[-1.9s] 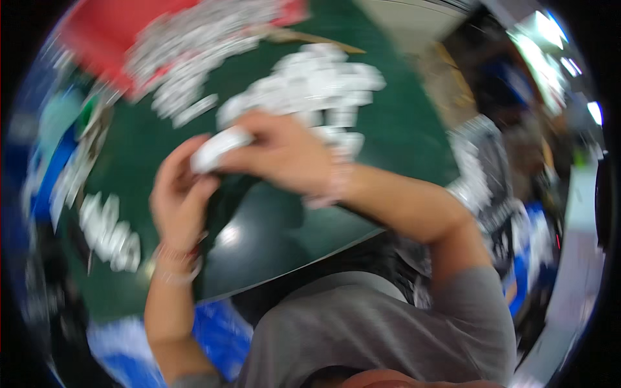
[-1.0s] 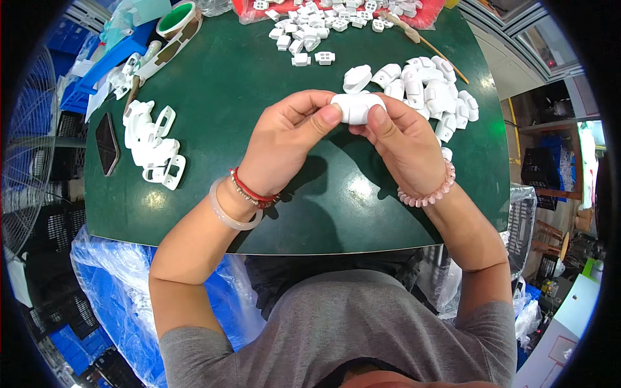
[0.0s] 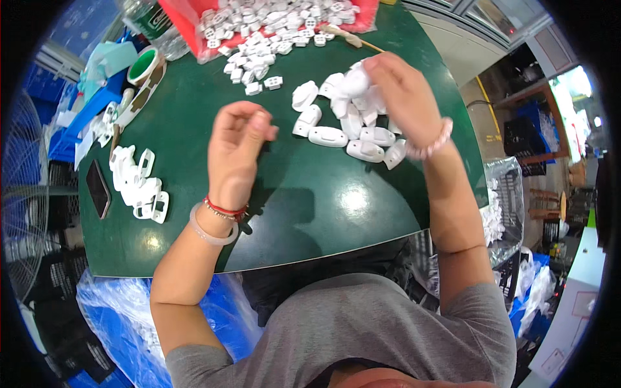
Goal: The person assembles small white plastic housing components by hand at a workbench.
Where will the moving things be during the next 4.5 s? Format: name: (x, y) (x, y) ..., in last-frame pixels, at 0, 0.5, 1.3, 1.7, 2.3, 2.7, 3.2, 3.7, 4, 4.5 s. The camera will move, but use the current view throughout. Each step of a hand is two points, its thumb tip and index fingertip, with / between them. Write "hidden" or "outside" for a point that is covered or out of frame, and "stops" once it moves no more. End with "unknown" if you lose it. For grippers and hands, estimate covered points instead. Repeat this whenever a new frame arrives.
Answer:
white oval plastic housing: hidden hidden (188, 80) (270, 110) (296, 137) (291, 133) (296, 130) (297, 131) (293, 125) (298, 132)
small white plastic insert: hidden hidden (274, 84) (306, 106) (300, 137) (294, 134) (298, 131) (300, 133) (295, 128) (299, 131)
left hand: (258, 115)/(264, 109) (89, 121)/(92, 116) (185, 90)/(174, 80) (243, 104)/(265, 92) (297, 154)/(295, 119) (293, 152)/(290, 118) (286, 143)/(294, 116) (280, 138)/(282, 112) (278, 137)/(277, 113) (284, 146)/(279, 128)
right hand: (362, 75)/(360, 80) (341, 81)/(341, 72) (274, 88)/(276, 73) (316, 90)/(299, 101) (320, 107)/(305, 130) (314, 129)/(300, 131) (316, 126)/(303, 123) (316, 127)/(302, 129) (314, 126)/(302, 127) (303, 140)/(295, 124)

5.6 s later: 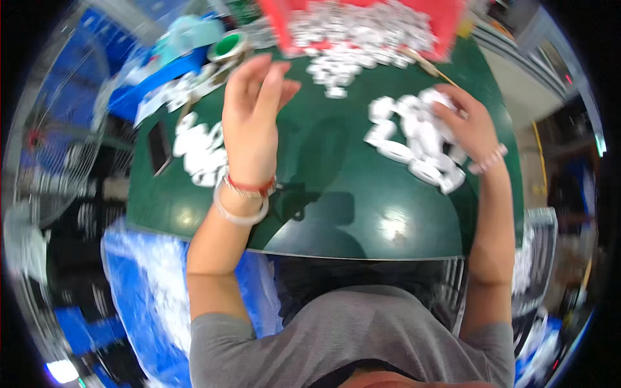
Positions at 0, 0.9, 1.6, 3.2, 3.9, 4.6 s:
white oval plastic housing: (186, 123) (226, 81) (354, 116) (382, 141) (378, 148) hidden
small white plastic insert: hidden hidden (394, 122) (384, 144) (378, 152) hidden
left hand: (275, 71)/(277, 59) (228, 95)/(225, 71) (359, 134)/(352, 100) (368, 151)/(370, 120) (364, 160)/(365, 125) (193, 110)/(187, 111)
right hand: (439, 108)/(441, 96) (375, 70)/(375, 54) (402, 132)/(391, 110) (398, 146)/(387, 140) (396, 150)/(384, 144) (392, 89)/(390, 77)

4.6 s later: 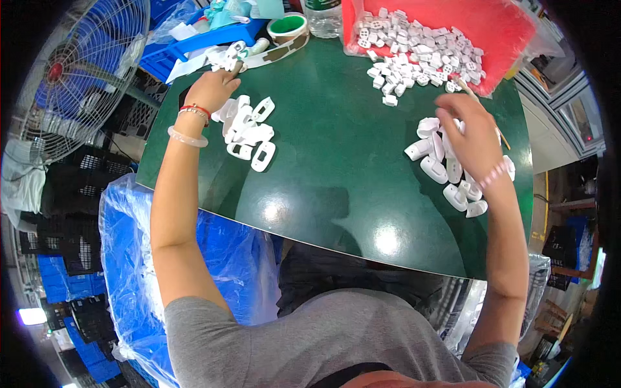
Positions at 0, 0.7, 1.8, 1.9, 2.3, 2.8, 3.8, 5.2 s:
white oval plastic housing: hidden (219, 107) (421, 143) (424, 147) (424, 143) (426, 144) (426, 150) (488, 142)
small white plastic insert: hidden (412, 90) (423, 146) (425, 149) (425, 145) (427, 148) (428, 154) hidden
left hand: (239, 79)/(231, 80) (218, 116)/(223, 101) (413, 152)/(420, 124) (415, 155)/(424, 129) (416, 157)/(419, 130) (414, 150)/(417, 127) (414, 154)/(409, 131) (364, 77)/(357, 61)
right hand: (444, 111)/(443, 100) (414, 91)/(412, 83) (443, 154)/(434, 141) (443, 154)/(434, 141) (450, 149)/(441, 138) (443, 154)/(437, 135) (441, 157)/(429, 154) (484, 134)/(489, 128)

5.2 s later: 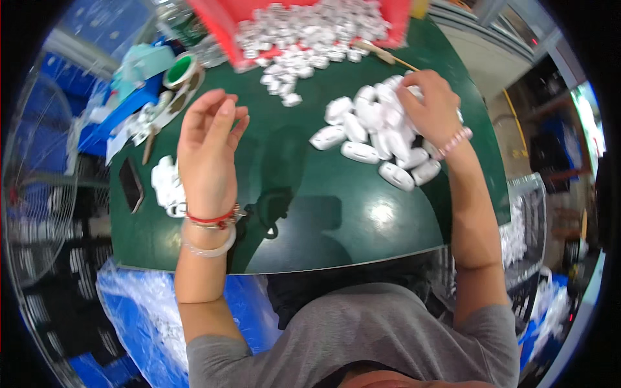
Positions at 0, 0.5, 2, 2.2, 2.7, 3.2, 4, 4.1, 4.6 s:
left hand: (227, 106)/(220, 90) (159, 155)/(154, 153) (316, 163)/(319, 135) (319, 166)/(322, 138) (321, 166)/(321, 131) (319, 163)/(320, 130) (320, 164)/(325, 140) (319, 163)/(324, 142) (317, 165)/(325, 148)
right hand: (403, 87)/(408, 78) (307, 102)/(303, 90) (352, 133)/(340, 128) (351, 138)/(339, 133) (349, 136)/(337, 126) (351, 135)/(333, 137) (349, 141)/(335, 142) (348, 141)/(334, 142) (349, 146)/(335, 151)

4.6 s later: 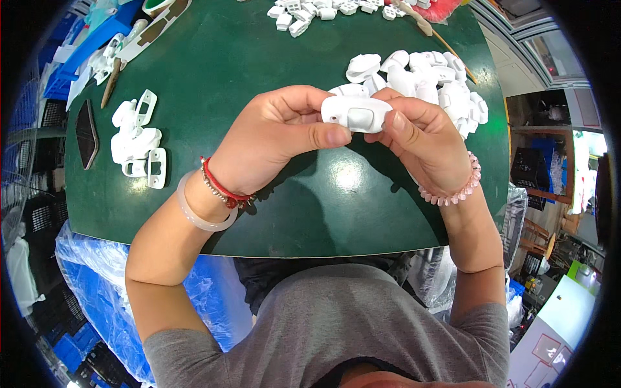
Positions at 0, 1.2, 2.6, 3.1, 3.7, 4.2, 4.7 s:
white oval plastic housing: hidden hidden (128, 100) (362, 86) (334, 82) (323, 78) (353, 107)
small white plastic insert: hidden hidden (318, 8) (405, 90) (382, 89) (388, 102) (356, 109)
left hand: (338, 130)/(348, 109) (326, 121)/(341, 110) (124, 101)/(121, 101) (341, 74)/(359, 56) (332, 107)/(321, 60) (325, 104)/(308, 57) (347, 133)/(345, 89)
right hand: (389, 116)/(364, 116) (383, 111)/(366, 107) (324, 15)/(335, 12) (426, 73)/(403, 87) (410, 87)/(384, 87) (415, 79)/(390, 91) (398, 95)/(366, 108)

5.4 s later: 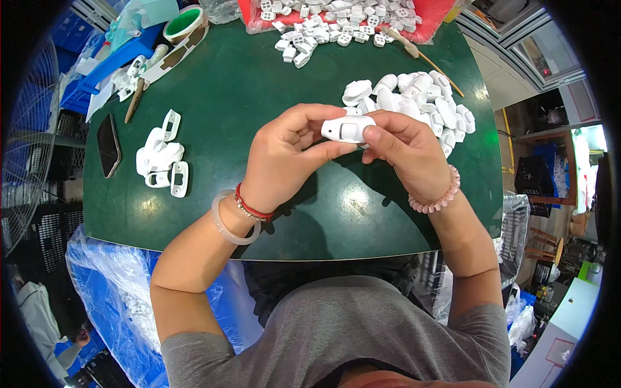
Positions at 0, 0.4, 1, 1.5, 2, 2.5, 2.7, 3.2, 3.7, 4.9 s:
white oval plastic housing: (347, 129) (350, 127) (350, 128) (351, 127) (420, 88) hidden hidden hidden hidden hidden
small white plastic insert: (349, 131) (352, 129) (356, 131) (353, 134) (422, 91) hidden hidden hidden hidden hidden
white oval plastic housing: (171, 124) (171, 124) (171, 124) (171, 124) (171, 124) (171, 124) (171, 124) (185, 98) (338, 95) (348, 127)
small white plastic insert: hidden hidden hidden hidden hidden hidden hidden (332, 45) (362, 93) (361, 118)
left hand: (344, 147)/(342, 109) (332, 129)/(339, 107) (332, 134)/(335, 107) (332, 139)/(328, 100) (328, 131)/(334, 113) (246, 86)/(245, 60) (161, 74)/(162, 64) (176, 100)/(177, 95) (340, 114)/(349, 75) (340, 144)/(345, 110)
right hand: (371, 129)/(355, 127) (372, 128)/(356, 128) (373, 127)/(353, 125) (379, 122)/(363, 125) (439, 83)/(426, 95) (427, 75)/(428, 73) (353, 49)/(359, 36) (343, 40)/(337, 49) (391, 92)/(369, 95) (382, 100)/(367, 110)

